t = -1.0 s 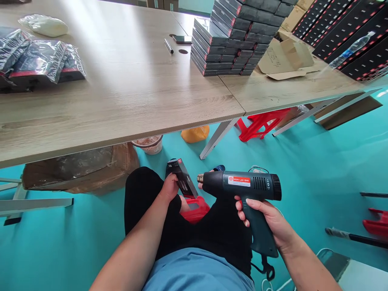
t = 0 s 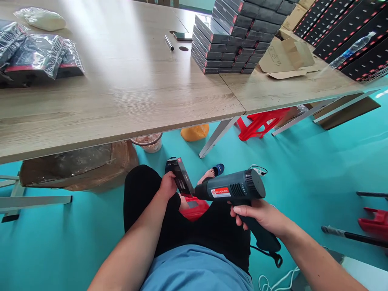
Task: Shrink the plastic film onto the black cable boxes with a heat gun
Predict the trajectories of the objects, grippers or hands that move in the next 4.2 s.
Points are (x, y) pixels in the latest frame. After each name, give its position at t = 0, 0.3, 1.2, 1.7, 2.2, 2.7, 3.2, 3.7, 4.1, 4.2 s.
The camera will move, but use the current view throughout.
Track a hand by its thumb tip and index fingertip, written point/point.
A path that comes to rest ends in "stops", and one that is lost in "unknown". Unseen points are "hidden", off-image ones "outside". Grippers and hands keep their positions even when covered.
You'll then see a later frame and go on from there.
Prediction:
black heat gun: (233, 190) (242, 195) (241, 181) (226, 180) (252, 175) (251, 179) (223, 184) (240, 174) (236, 179) (236, 174)
black cable box in plastic film: (181, 177) (179, 174) (186, 172) (183, 173) (186, 171) (187, 171) (180, 173) (190, 174) (184, 172) (186, 171)
right hand: (233, 206)/(231, 209) (241, 211)/(234, 210) (238, 196)/(231, 193) (221, 198)/(222, 203) (248, 187)/(242, 186) (247, 192)/(241, 191) (221, 198)/(216, 197) (229, 190)/(226, 190) stops

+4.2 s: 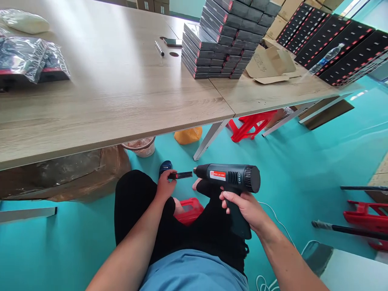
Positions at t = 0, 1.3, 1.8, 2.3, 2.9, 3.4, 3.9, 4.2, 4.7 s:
black heat gun: (229, 177) (220, 173) (229, 170) (213, 174) (215, 192) (218, 188) (224, 191) (221, 187) (233, 182)
black cable box in plastic film: (181, 175) (175, 186) (175, 186) (176, 185) (176, 183) (171, 179) (173, 180) stops
left hand: (175, 181)/(178, 172) (171, 172)/(179, 174) (169, 168)/(184, 172) unknown
right hand: (224, 194)/(221, 195) (218, 196)/(213, 196) (224, 184)/(220, 185) (212, 194)/(212, 197) (220, 211)/(218, 212) (214, 210)/(212, 214) (219, 208)/(217, 210) (217, 203)/(216, 208) (224, 196)/(221, 196)

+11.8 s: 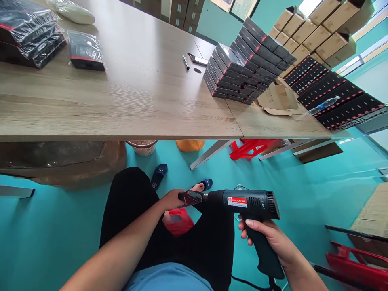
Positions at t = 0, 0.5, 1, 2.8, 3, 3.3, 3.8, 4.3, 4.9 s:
black heat gun: (245, 204) (249, 213) (241, 215) (223, 206) (232, 206) (229, 203) (234, 196) (223, 200) (227, 209)
black cable box in plastic film: (191, 197) (181, 190) (178, 188) (174, 191) (175, 187) (178, 190) (180, 195) (179, 186) (179, 186)
left hand: (186, 205)/(187, 201) (182, 184)/(183, 187) (175, 178)/(184, 182) (176, 176)/(177, 180) (171, 173)/(182, 177) (173, 177)/(184, 183) (178, 180)/(188, 188) (172, 176)/(183, 177) (171, 175)/(183, 174)
right hand: (245, 219)/(239, 220) (251, 229)/(242, 228) (243, 232)/(233, 232) (218, 224)/(216, 225) (231, 221)/(223, 218) (226, 216)/(219, 214) (230, 205)/(226, 203) (213, 216)/(208, 217) (220, 222)/(214, 220)

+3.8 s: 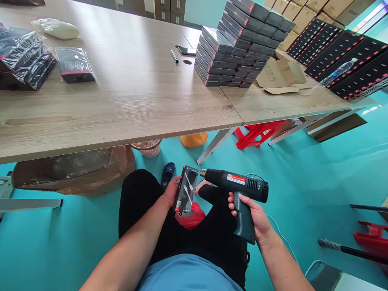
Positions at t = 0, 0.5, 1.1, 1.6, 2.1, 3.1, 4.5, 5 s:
black heat gun: (239, 185) (227, 190) (232, 198) (232, 202) (223, 204) (240, 181) (223, 185) (234, 174)
black cable box in plastic film: (187, 190) (185, 182) (185, 181) (182, 178) (179, 176) (188, 188) (186, 190) (186, 186)
left hand: (183, 176)/(194, 182) (177, 172)/(187, 172) (175, 172)/(188, 170) (173, 171)/(185, 168) (171, 170)/(182, 167) (182, 176)/(192, 179) (185, 176)/(193, 181) unknown
right hand: (235, 194)/(232, 193) (218, 207)/(214, 208) (226, 212)/(221, 211) (225, 222)/(222, 225) (216, 225)/(213, 227) (238, 194)/(231, 192) (220, 206)/(220, 209) (229, 191)/(226, 192)

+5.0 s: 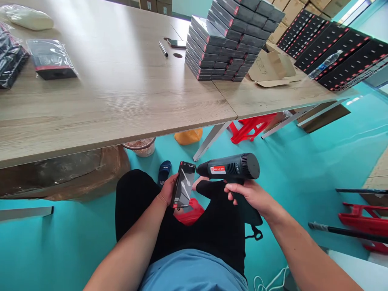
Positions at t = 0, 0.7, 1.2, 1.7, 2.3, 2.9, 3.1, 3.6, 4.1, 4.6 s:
black heat gun: (230, 169) (230, 185) (219, 207) (228, 186) (225, 190) (226, 186) (233, 186) (240, 196) (237, 187) (228, 164)
black cable box in plastic film: (183, 184) (182, 180) (180, 180) (175, 176) (176, 177) (174, 176) (175, 176) (178, 179) (181, 182) (182, 188)
right hand: (226, 186)/(224, 187) (227, 209)/(225, 209) (224, 222)/(223, 222) (220, 205)/(217, 210) (215, 208)/(213, 212) (222, 201)/(216, 201) (229, 199)/(223, 197) (239, 213)/(231, 209) (232, 201)/(227, 200) (225, 177)/(221, 179)

